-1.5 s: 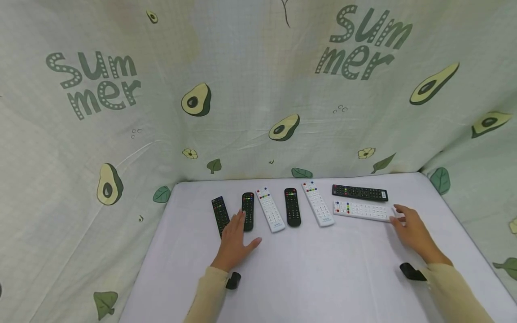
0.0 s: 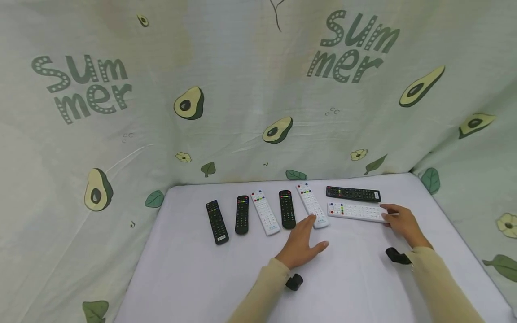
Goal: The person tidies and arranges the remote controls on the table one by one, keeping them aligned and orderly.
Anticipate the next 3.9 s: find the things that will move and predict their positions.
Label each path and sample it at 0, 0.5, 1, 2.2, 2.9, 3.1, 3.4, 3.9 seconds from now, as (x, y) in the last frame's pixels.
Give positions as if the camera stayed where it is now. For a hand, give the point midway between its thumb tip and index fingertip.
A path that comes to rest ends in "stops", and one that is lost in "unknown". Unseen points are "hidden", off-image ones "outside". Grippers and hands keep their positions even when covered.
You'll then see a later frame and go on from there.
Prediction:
long white remote control: (358, 212) (358, 212) (360, 214) (367, 224) (367, 230) (363, 231) (353, 234) (332, 241)
left hand: (325, 231) (339, 229) (345, 224) (350, 225) (345, 228) (338, 225) (324, 224) (303, 227)
right hand: (391, 213) (391, 214) (393, 215) (401, 226) (402, 235) (398, 237) (386, 242) (363, 250)

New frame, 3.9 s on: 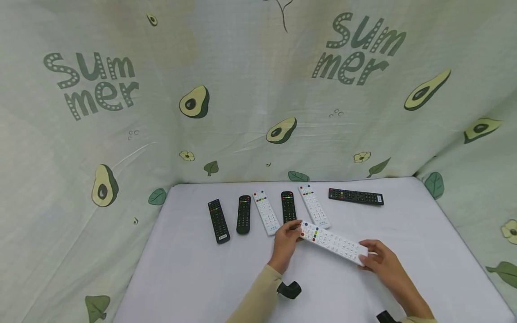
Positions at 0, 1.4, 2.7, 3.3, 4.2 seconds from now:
long white remote control: (334, 243) (271, 273) (242, 280) stops
left hand: (304, 228) (260, 241) (241, 247) (242, 250) (252, 242)
right hand: (364, 252) (287, 299) (250, 305) (249, 304) (281, 284)

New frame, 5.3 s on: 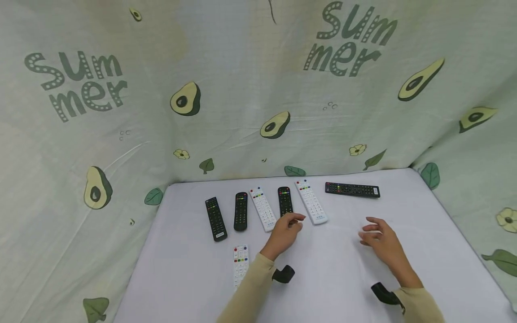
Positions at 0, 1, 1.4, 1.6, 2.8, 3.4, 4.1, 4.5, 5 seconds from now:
long black remote with white label: (352, 189) (352, 189) (352, 189) (352, 189) (355, 196) (360, 204) (366, 209) (367, 213) (352, 219)
left hand: (306, 222) (334, 209) (338, 203) (337, 200) (338, 196) (345, 200) (348, 204) (345, 206) (326, 207)
right hand: (369, 228) (390, 195) (389, 190) (385, 188) (386, 197) (391, 204) (397, 210) (400, 217) (384, 228)

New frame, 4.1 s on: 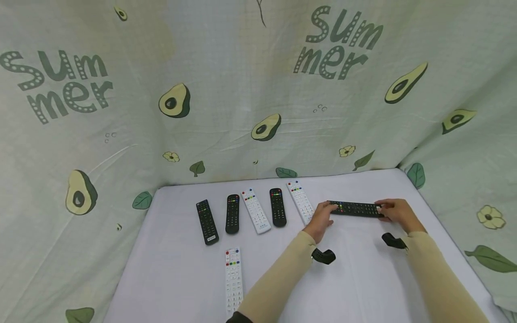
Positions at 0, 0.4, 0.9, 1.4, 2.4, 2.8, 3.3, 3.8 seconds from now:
long black remote with white label: (355, 209) (357, 213) (343, 220) (320, 231) (280, 261) (271, 268) (263, 274) (263, 278)
left hand: (339, 204) (336, 206) (317, 207) (296, 212) (268, 231) (263, 237) (260, 243) (260, 245)
right hand: (386, 209) (388, 216) (373, 228) (349, 243) (299, 283) (287, 292) (277, 299) (273, 298)

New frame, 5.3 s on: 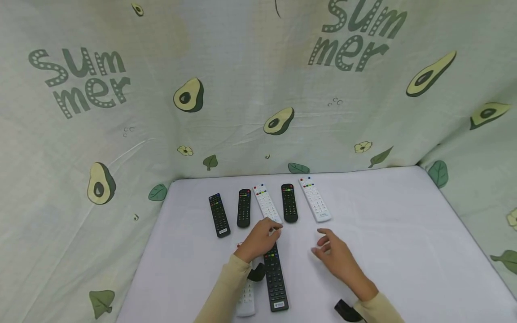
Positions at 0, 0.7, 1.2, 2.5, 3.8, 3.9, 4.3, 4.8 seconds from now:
white remote with blue logo: (314, 198) (314, 198) (315, 199) (333, 212) (344, 227) (344, 228) (334, 232) (316, 245)
left hand: (283, 233) (303, 219) (308, 209) (317, 198) (323, 207) (323, 208) (317, 208) (303, 215)
right hand: (318, 245) (332, 216) (331, 216) (355, 226) (370, 242) (370, 242) (357, 250) (332, 268)

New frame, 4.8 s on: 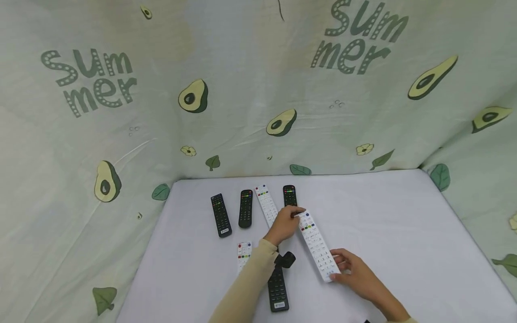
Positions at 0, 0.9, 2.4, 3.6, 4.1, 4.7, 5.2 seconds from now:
white remote with blue logo: (317, 246) (303, 271) (307, 282) stops
left hand: (305, 216) (297, 236) (302, 244) (286, 209) (289, 202) (287, 193) (284, 186)
right hand: (334, 269) (316, 292) (319, 281) (302, 215) (300, 214) (299, 217) (299, 219)

